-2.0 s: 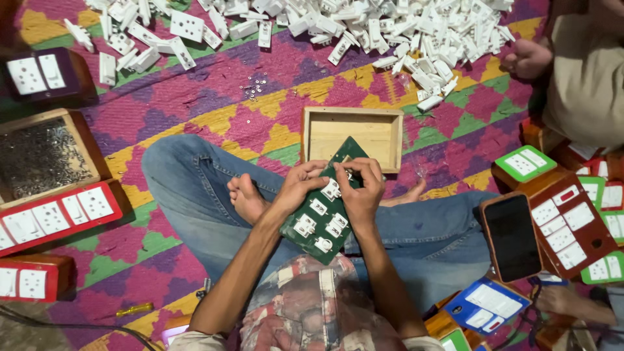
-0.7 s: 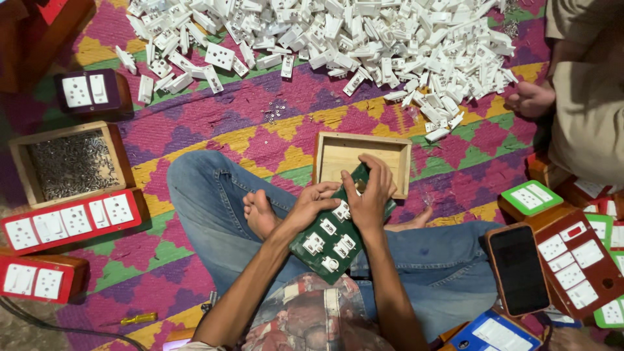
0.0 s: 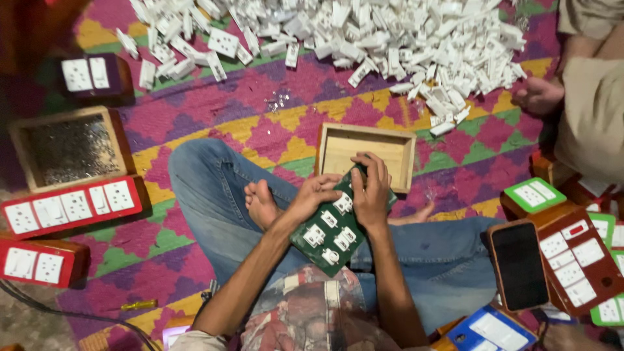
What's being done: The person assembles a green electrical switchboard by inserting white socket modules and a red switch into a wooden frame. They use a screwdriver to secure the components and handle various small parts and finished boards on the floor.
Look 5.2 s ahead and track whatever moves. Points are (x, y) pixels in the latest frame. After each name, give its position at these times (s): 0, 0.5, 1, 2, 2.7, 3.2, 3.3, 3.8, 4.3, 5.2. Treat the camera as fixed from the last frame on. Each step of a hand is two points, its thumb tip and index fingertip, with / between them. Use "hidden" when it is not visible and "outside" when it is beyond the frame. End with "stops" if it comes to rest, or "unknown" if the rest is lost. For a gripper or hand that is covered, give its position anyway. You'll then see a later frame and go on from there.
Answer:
dark green switchboard panel: (338, 220) (339, 217) (341, 218) (342, 221) (340, 223) (342, 220) (343, 219) (343, 222) (345, 221) (376, 231)
left hand: (339, 196)/(345, 181) (340, 195)/(345, 180) (341, 195)/(347, 181) (340, 196)/(346, 181) (339, 197)/(346, 183) (340, 197)/(346, 182) (340, 196)/(346, 182) (341, 199)/(347, 185) (337, 190)/(352, 197) (384, 269)/(392, 203)
right hand: (355, 170)/(357, 159) (361, 172)/(357, 156) (357, 178)/(357, 156) (355, 175)/(356, 164) (354, 175)/(357, 161) (353, 177)/(357, 162) (354, 182)/(356, 164) (354, 183)/(356, 166) (408, 180)/(389, 155) (482, 209)/(450, 173)

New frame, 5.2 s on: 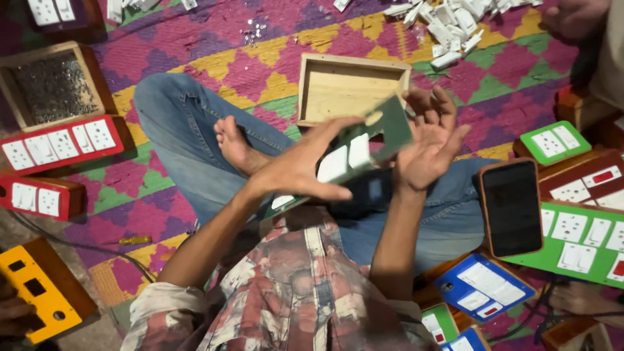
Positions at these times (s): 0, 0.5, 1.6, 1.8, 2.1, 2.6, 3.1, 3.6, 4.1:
dark green switchboard panel: (339, 156) (314, 85) (327, 79) (328, 79) (330, 81) (330, 82) (324, 86) (318, 90) (324, 89)
left hand: (345, 198)/(362, 124) (323, 131)/(346, 58) (341, 102)/(347, 47) (340, 106)/(351, 48) (344, 115)/(352, 48) (344, 118)/(349, 52) (333, 111)/(337, 54) (331, 120)/(332, 49) (339, 125)/(340, 53)
right hand: (472, 129)/(438, 87) (397, 97)/(394, 88) (220, 114)/(218, 103) (210, 119)/(206, 107) (206, 122)/(200, 109) (217, 124)/(206, 108) outside outside (380, 89)/(396, 84)

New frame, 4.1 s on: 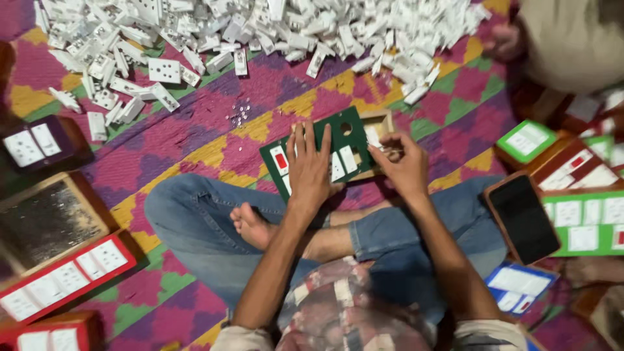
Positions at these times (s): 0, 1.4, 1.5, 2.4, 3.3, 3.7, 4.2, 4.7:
dark green switchboard panel: (317, 156) (318, 152) (318, 153) (313, 148) (323, 147) (304, 157) (296, 154) (309, 148)
white socket module: (374, 138) (349, 155) (349, 155) (348, 150) hidden hidden (343, 155) (343, 155)
left hand: (338, 183)/(324, 123) (337, 186)/(327, 125) (337, 186)/(327, 126) (335, 181)/(323, 118) (331, 155)/(333, 133) (329, 163)/(328, 139) (340, 161)/(343, 148) (348, 158)/(348, 154)
right hand: (368, 144)/(381, 136) (354, 159)/(362, 154) (354, 160)/(362, 157) (346, 162)/(350, 152) (219, 115)/(214, 106) (245, 94)/(245, 85) (358, 156)/(357, 150) (356, 154)/(354, 153)

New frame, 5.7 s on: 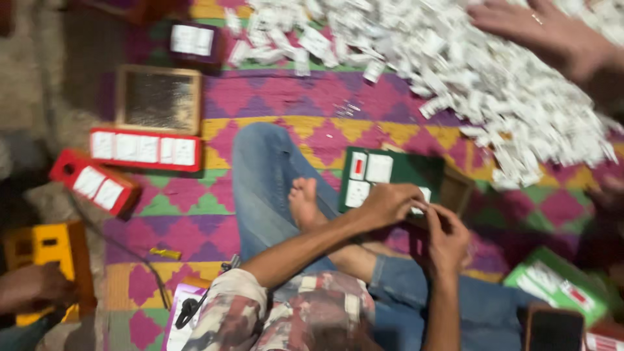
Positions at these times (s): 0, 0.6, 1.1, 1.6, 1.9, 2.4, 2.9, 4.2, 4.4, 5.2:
dark green switchboard panel: (392, 185) (394, 184) (399, 192) (399, 196) (404, 197) (410, 196) (410, 199) hidden hidden (437, 174)
stack of wooden switch boxes with light blue top: (122, 8) (122, 8) (122, 8) (122, 8) (115, 8) outside (96, 1) outside outside outside
left hand: (420, 203)/(420, 198) (396, 173)/(393, 164) unknown
right hand: (430, 210)/(431, 205) (432, 212)/(433, 205) (435, 214)/(436, 207) (434, 215)/(434, 209) (435, 217)/(437, 211) (441, 216)/(442, 210) (445, 211)/(444, 204) (237, 15)/(223, 16) (244, 19)/(231, 18) (344, 46)/(328, 42)

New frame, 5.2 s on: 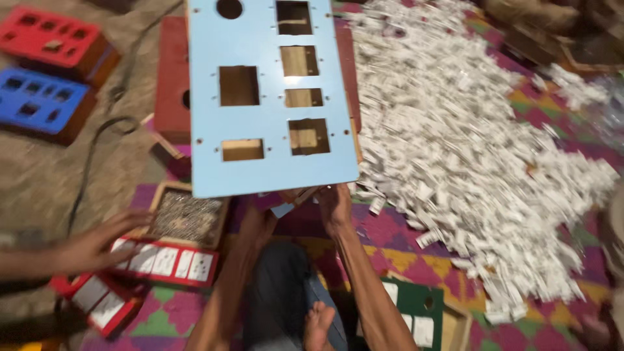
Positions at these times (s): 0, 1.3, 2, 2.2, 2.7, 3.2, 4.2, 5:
dark green switchboard panel: (402, 314) (402, 314) (402, 314) (402, 314) (402, 314) (402, 314) (402, 294) (400, 292)
white socket module: (423, 331) (423, 331) (423, 331) (423, 331) (423, 331) (423, 331) (423, 331) (416, 314)
stack of wooden switch boxes with light blue top: (268, 107) outside outside outside outside outside hidden hidden
left hand: (267, 193)/(273, 186) (602, 323)/(616, 319) outside outside outside outside (408, 336)/(427, 291) (391, 332)/(417, 278)
right hand: (341, 178)/(328, 173) outside outside outside outside outside (442, 332)/(453, 314) (433, 334)/(444, 318)

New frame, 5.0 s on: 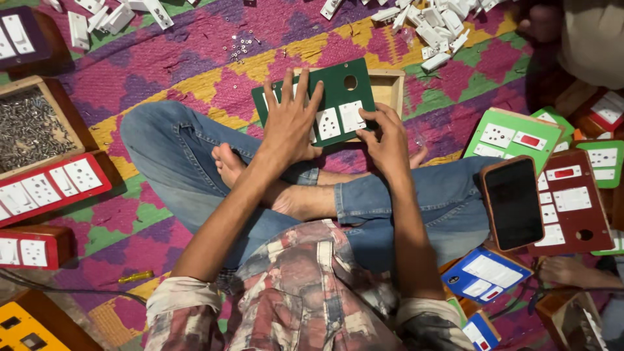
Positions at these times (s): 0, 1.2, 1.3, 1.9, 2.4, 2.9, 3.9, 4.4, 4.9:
dark green switchboard panel: (314, 107) (285, 82) (288, 83) (327, 118) stops
white socket module: (352, 116) (270, 88) (272, 87) (365, 126) hidden hidden (361, 127) stops
left hand: (316, 153)/(320, 83) (248, 87)/(280, 75) (241, 84)/(271, 70) (334, 164)/(368, 112) (323, 134)/(315, 130) (298, 96)/(290, 99) (340, 152)/(344, 144) (341, 148)/(348, 140) (337, 142)/(347, 131)
right hand: (359, 132)/(365, 110) (399, 114)/(394, 94) (399, 115)/(395, 96) (450, 111)/(438, 109) (268, 43)/(281, 38) (272, 49)/(274, 44) (354, 143)/(357, 136) (356, 139)/(355, 141) (355, 135)/(351, 134)

